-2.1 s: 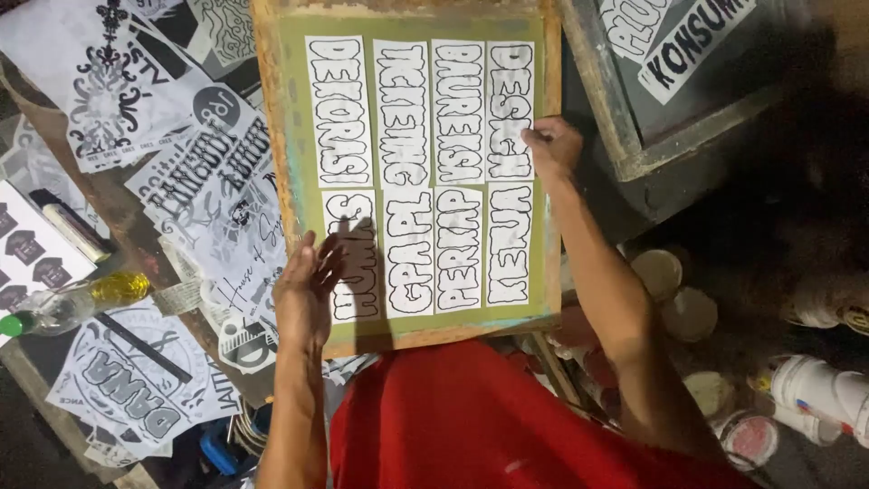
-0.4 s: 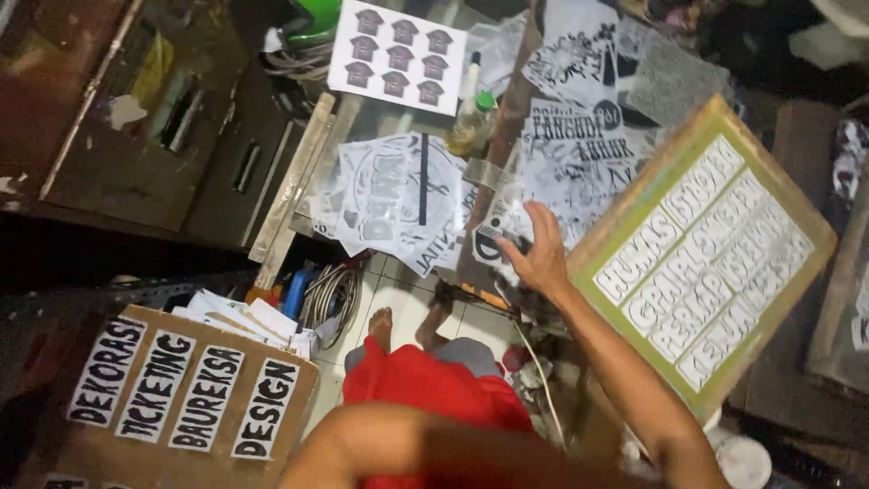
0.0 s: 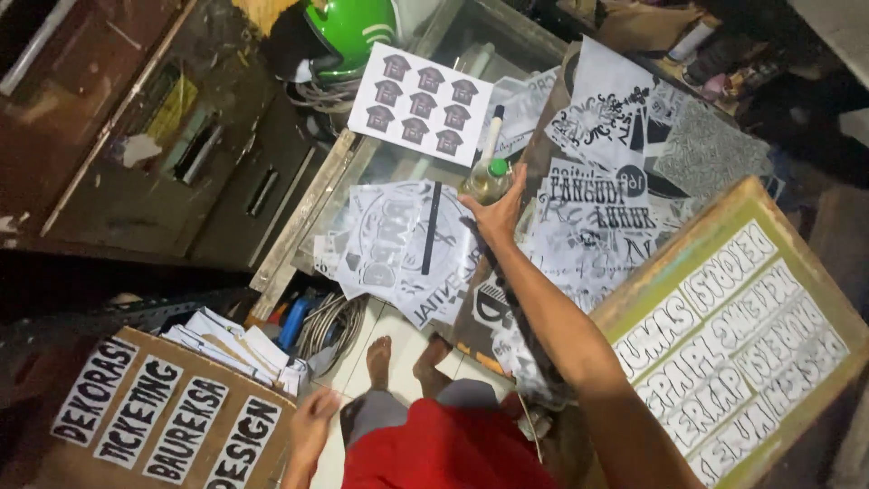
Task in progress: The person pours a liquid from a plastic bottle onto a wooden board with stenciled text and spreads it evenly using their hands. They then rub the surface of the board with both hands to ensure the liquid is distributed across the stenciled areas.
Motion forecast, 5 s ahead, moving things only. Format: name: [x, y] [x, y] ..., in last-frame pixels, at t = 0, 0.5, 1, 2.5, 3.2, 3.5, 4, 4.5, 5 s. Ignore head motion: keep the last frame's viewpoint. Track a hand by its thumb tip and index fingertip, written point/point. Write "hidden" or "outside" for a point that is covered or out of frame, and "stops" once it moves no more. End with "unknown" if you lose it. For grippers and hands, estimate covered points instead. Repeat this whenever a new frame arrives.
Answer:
clear plastic bottle with green cap and yellow liquid: [486, 183] [533, 196] outside outside outside outside outside outside outside
left hand: [342, 399]/[337, 391] [343, 381]/[342, 372] [379, 325]/[382, 315] [392, 343]/[392, 335] [433, 365]/[430, 357] [434, 366]/[429, 361] [441, 365]/[437, 363] [431, 369]/[429, 370] [447, 372]/[431, 367]
right hand: [461, 194]/[528, 163] [517, 192]/[577, 180] [814, 464]/[858, 422] [851, 464]/[827, 421] [862, 468]/outside outside outside outside outside

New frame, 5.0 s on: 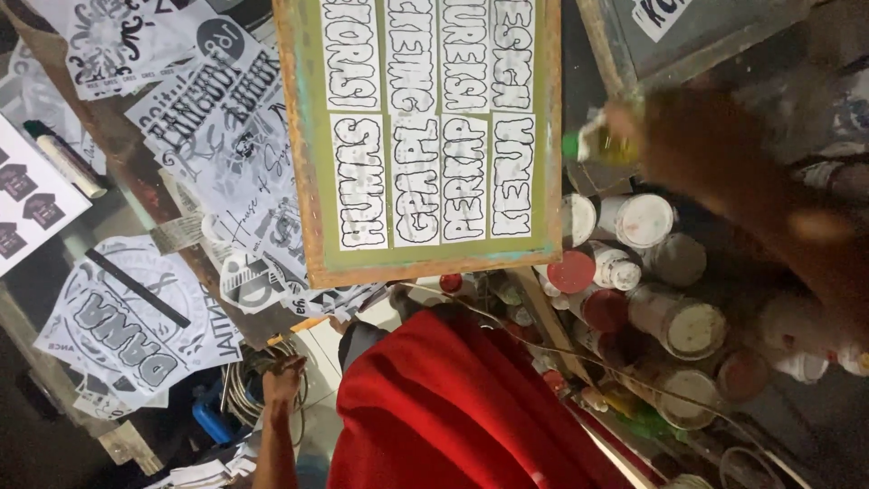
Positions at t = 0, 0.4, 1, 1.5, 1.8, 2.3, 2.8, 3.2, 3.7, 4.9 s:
clear plastic bottle with green cap and yellow liquid: [703, 130] outside outside outside outside outside outside outside outside outside
left hand: [296, 359]/[301, 355] [304, 368]/[308, 363] [322, 366]/[323, 363] [317, 358]/[317, 355] [319, 366]/[320, 367] [314, 371]/[321, 364] [316, 370]/[322, 366] [325, 385]/[328, 379] [311, 371]/[318, 362] [269, 383]/[277, 375]
right hand: [616, 130]/[628, 123] outside outside outside outside outside outside outside outside outside

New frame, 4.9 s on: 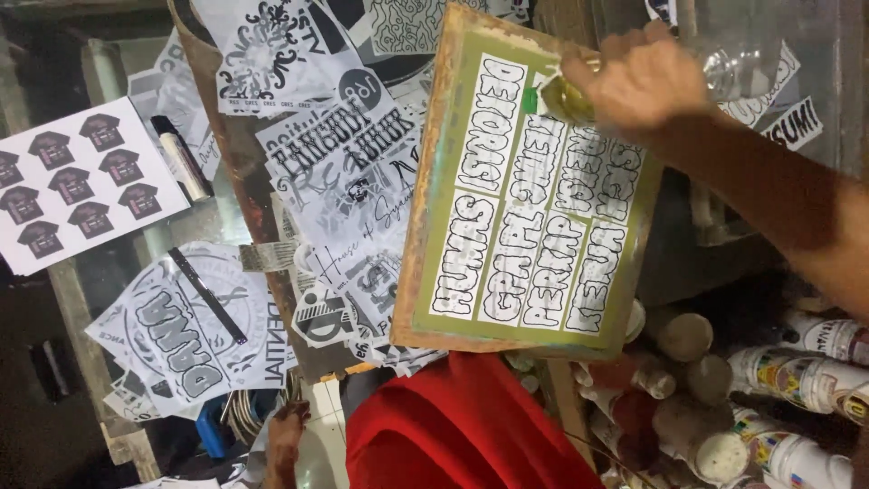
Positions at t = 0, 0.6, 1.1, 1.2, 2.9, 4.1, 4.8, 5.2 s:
clear plastic bottle with green cap and yellow liquid: [645, 84] [664, 103] [667, 190] [661, 216] [736, 98] [365, 253] [101, 265] [101, 265]
left hand: [300, 411]/[306, 402] [306, 404]/[315, 399] [323, 429]/[329, 418] [324, 429]/[331, 418] [330, 418]/[335, 414] [277, 482]/[286, 466] outside/[239, 483] [344, 370]/[334, 348]
right hand: [622, 96]/[572, 52] [680, 96]/[623, 62] [601, 195]/[601, 175] [609, 218]/[587, 193] [648, 133]/[684, 89] [318, 291]/[336, 230] [78, 321]/[107, 236] [479, 237]/[501, 204]

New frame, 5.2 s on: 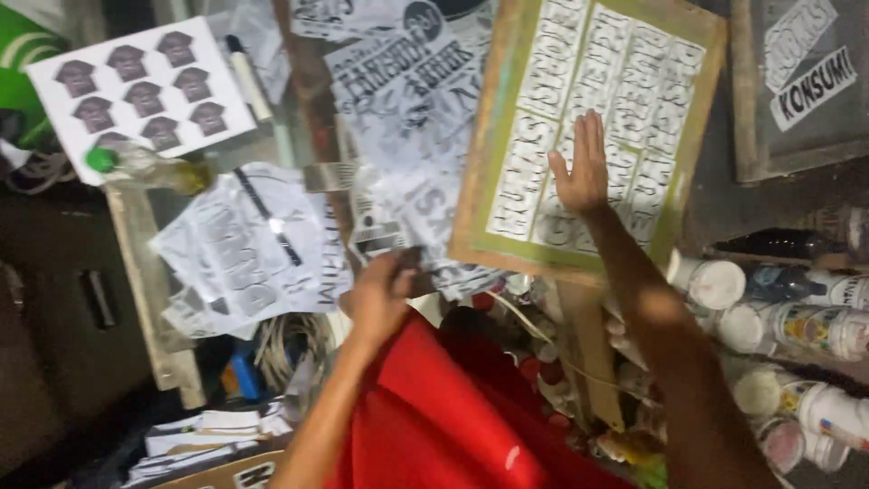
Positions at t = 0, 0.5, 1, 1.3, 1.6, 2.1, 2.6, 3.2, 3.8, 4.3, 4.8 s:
left hand: [411, 275]/[400, 256] [561, 264]/[533, 225] [561, 245]/[551, 205] [582, 246]/[555, 212] [566, 245]/[525, 215] [531, 206]/[523, 184] [574, 228]/[544, 189] [560, 203]/[528, 165] [559, 203]/[533, 165] [585, 233]/[561, 192] [601, 222]/[602, 186]
right hand: [541, 155]/[566, 118] [516, 211]/[504, 169] [533, 187]/[529, 146] [535, 167]/[530, 125] [518, 183]/[511, 141] [537, 225]/[530, 181] [564, 199]/[566, 156] [542, 203]/[534, 161] [551, 182]/[564, 138] [580, 243]/[581, 231] [604, 228]/[605, 196]

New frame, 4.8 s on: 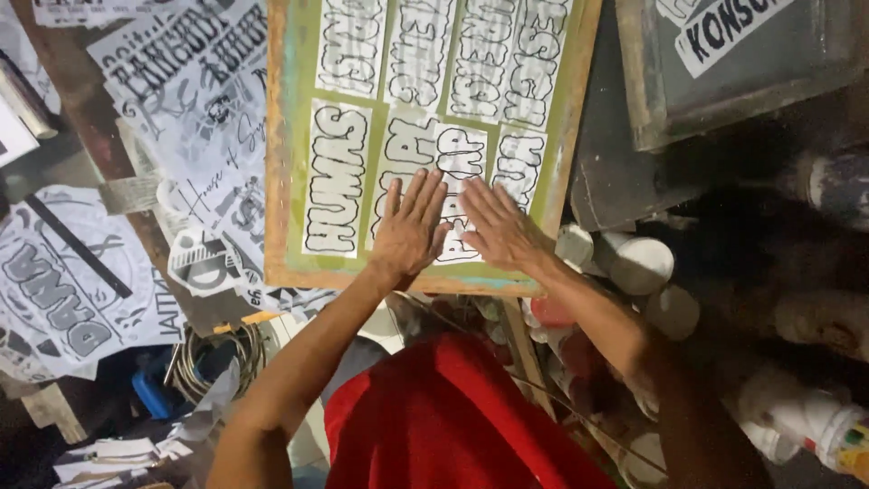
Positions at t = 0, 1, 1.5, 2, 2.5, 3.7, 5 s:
left hand: [452, 228]/[446, 184] [384, 159]/[344, 108] [484, 224]/[471, 175] [458, 222]/[453, 183] [384, 235]/[354, 196] [489, 206]/[479, 155] [406, 132]/[373, 89]
right hand: [463, 232]/[459, 194] [400, 182]/[396, 127] [482, 234]/[486, 194] [470, 210]/[478, 169] [381, 310]/[371, 274] [496, 215]/[503, 182] [368, 44]/[365, 0]

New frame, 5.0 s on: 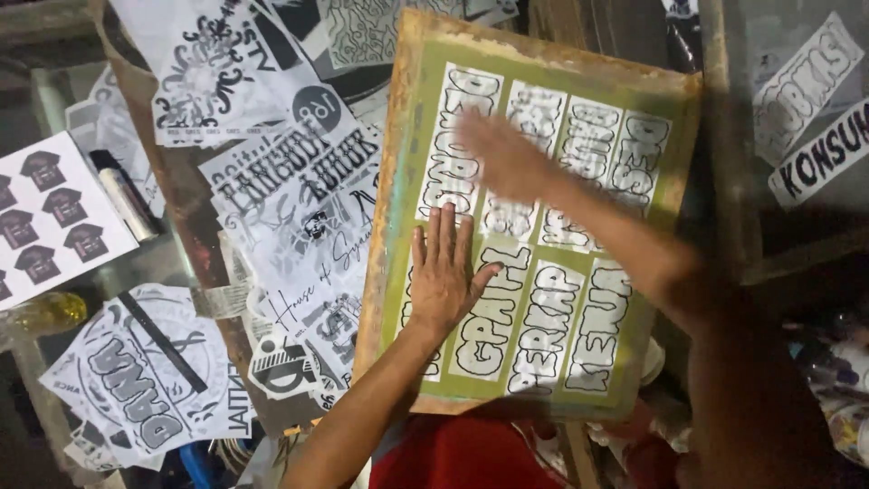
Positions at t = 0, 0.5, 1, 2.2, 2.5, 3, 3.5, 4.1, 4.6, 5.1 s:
left hand: [504, 266]/[469, 215] [481, 221]/[461, 178] [488, 213]/[458, 163] [489, 204]/[488, 174] [500, 152]/[472, 88] [450, 272]/[414, 224] [528, 203]/[509, 148] [605, 164]/[607, 108] [651, 192]/[671, 144] [592, 307]/[612, 251]
right hand: [468, 174]/[464, 128] [485, 217]/[483, 162] [456, 162]/[461, 105] [482, 113]/[499, 57] [478, 253]/[479, 196] [409, 205]/[427, 139] [531, 226]/[538, 197] [586, 224]/[603, 181] [602, 271]/[614, 235] [627, 187]/[645, 166]

